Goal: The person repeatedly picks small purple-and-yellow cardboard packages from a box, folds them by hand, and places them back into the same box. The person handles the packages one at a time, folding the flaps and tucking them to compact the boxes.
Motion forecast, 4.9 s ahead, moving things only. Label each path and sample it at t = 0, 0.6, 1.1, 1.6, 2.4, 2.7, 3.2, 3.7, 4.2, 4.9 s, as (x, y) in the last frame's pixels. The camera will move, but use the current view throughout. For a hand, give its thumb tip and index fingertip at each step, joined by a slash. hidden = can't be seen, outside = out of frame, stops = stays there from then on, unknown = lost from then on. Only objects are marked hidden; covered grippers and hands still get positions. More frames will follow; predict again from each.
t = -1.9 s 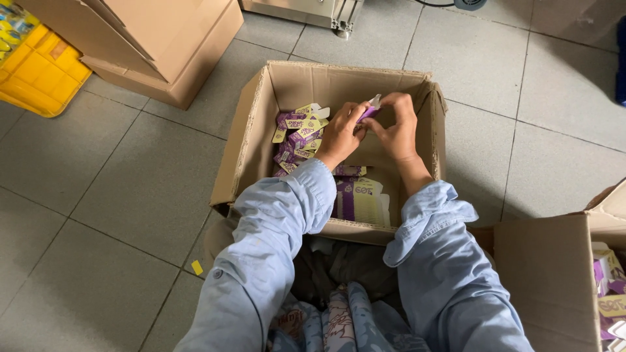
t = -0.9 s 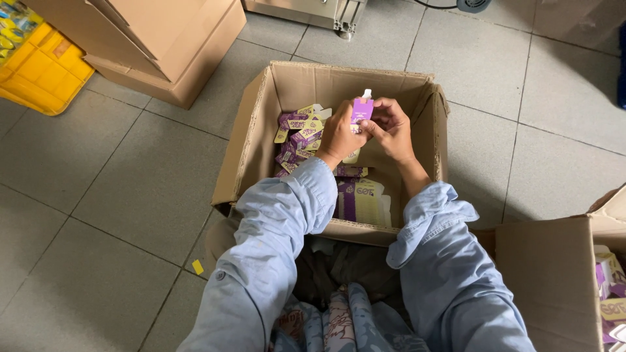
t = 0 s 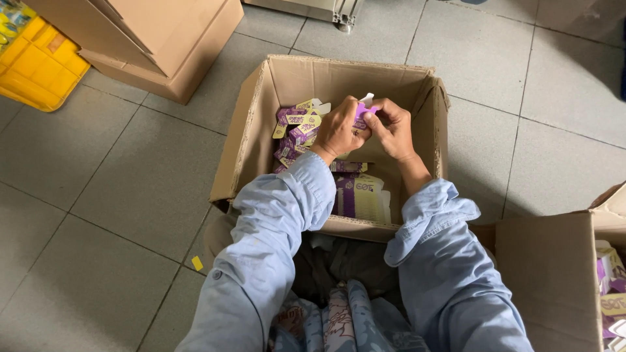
left hand: (371, 120)/(361, 106) (379, 117)/(366, 102) (373, 113)/(365, 90) (381, 121)/(372, 88) (369, 116)/(360, 102) (375, 121)/(364, 103) (374, 113)/(363, 105) (367, 115)/(363, 99) stops
right hand: (366, 112)/(368, 115) (371, 107)/(369, 93) (367, 111)/(377, 92) (357, 121)/(368, 100) (365, 114)/(375, 114) (366, 112)/(374, 105) (367, 108)/(382, 96) (355, 117)/(361, 108) (362, 109)/(390, 86) (378, 102)/(377, 102)

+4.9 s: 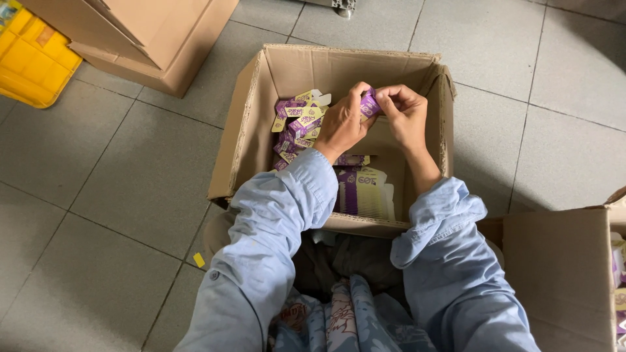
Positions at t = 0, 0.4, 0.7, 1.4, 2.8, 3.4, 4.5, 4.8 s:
purple-and-yellow small carton: (368, 106) (371, 106) (372, 106) (375, 107) (342, 106) (351, 110) (309, 107) (313, 105)
left hand: (377, 111)/(366, 86) (378, 114)/(371, 83) (377, 113)/(372, 83) (378, 117)/(377, 84) (331, 87)/(342, 92) (342, 87)/(353, 92) (291, 87)/(287, 99) (295, 85)/(295, 93)
right hand: (381, 92)/(379, 92) (378, 96)/(376, 90) (379, 96)/(376, 92) (386, 98)/(383, 96) (372, 118)/(362, 115) (355, 132)/(364, 134) (373, 188)/(373, 178) (371, 182)/(366, 176)

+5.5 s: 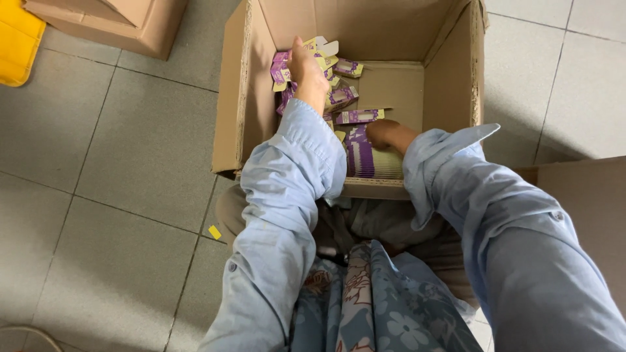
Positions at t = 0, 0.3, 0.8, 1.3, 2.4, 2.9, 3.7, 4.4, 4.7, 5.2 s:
purple-and-yellow small carton: (315, 65) (296, 69) (299, 81) stops
purple-and-yellow small carton: (366, 134) (369, 110) (367, 75) (379, 67) (387, 51) (392, 65) (401, 71) (390, 76) stops
left hand: (294, 41)/(297, 47) (310, 38)/(313, 45) (392, 70)/(387, 76) (387, 81)/(377, 88) (394, 69)/(369, 24) (402, 72)/(385, 23) (409, 84)/(402, 43) (400, 90)/(396, 32) (401, 90)/(386, 39) (399, 87)/(388, 47)
right hand: (377, 141)/(377, 144) (391, 100)/(381, 97) (392, 59)/(375, 58) (373, 65)/(379, 74) (395, 46)/(412, 18) (396, 48)/(401, 25) (404, 52)/(410, 52) (391, 57)/(411, 39) (389, 58)/(410, 39) (390, 74)/(401, 64)

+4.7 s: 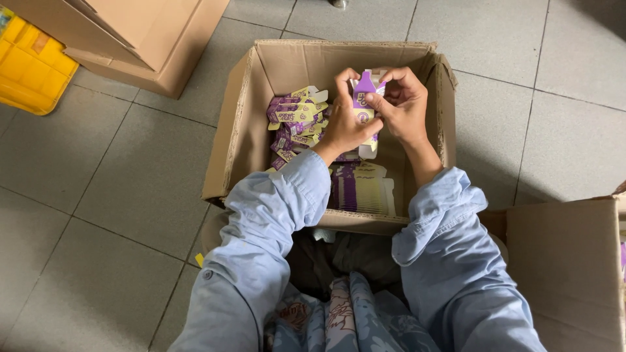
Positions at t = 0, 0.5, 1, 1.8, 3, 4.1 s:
purple-and-yellow small carton: (366, 109) (368, 107) (361, 85) (369, 86) (368, 93) (367, 104)
left hand: (377, 118)/(362, 76) (375, 116)/(362, 82) (367, 92)/(359, 61) (372, 92)/(352, 53) (373, 117)/(356, 65) (376, 120)/(364, 80)
right hand: (364, 91)/(381, 77) (365, 104)/(373, 95) (369, 90)/(381, 61) (372, 87)/(380, 59) (369, 93)/(375, 73) (361, 102)/(372, 93)

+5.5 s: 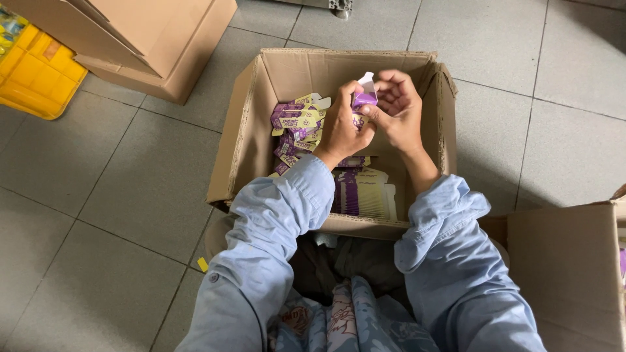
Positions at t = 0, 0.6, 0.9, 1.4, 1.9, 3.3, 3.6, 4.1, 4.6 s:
purple-and-yellow small carton: (363, 105) (360, 103) (360, 104) (364, 110) (364, 108) (357, 102) (337, 110) (336, 110) (379, 96)
left hand: (369, 118)/(361, 85) (366, 120)/(356, 84) (363, 118)/(356, 78) (361, 125)/(364, 74) (359, 126)/(362, 71) (360, 117)/(360, 72) (330, 79)/(342, 87) (318, 97)/(339, 97) (347, 80)/(346, 81)
right hand: (359, 106)/(378, 74) (356, 110)/(367, 96) (355, 111)/(371, 76) (366, 104)/(367, 96) (370, 96)/(368, 93) (380, 108)/(359, 96) (384, 106)/(377, 79) (354, 135)/(341, 119) (369, 103)/(372, 94)

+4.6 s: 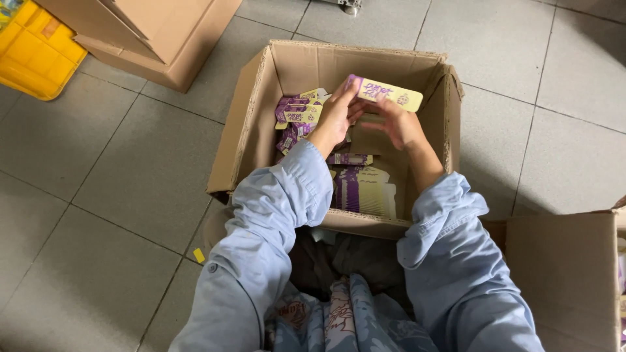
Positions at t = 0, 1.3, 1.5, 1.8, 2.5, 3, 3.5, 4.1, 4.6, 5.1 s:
purple-and-yellow small carton: (383, 94) (385, 90) (388, 92) (387, 92) (395, 89) (394, 92) (388, 93) (387, 94) (382, 94) (320, 99)
left hand: (353, 76)/(351, 77) (357, 86)/(357, 87) (362, 88)/(362, 85) (364, 90)/(363, 82) (375, 97)/(374, 75) (376, 96)/(372, 78) (384, 110)/(380, 78) (384, 105)/(378, 81) (379, 102)/(373, 97) (311, 75)/(278, 66)
right hand: (374, 100)/(377, 91) (362, 113)/(359, 108) (363, 115)/(362, 112) (360, 113)/(361, 113) (391, 82)/(386, 104) (399, 81)/(391, 103) (405, 81)/(396, 105) (403, 82)/(382, 104) (402, 81)/(375, 97) (365, 156)/(363, 154)

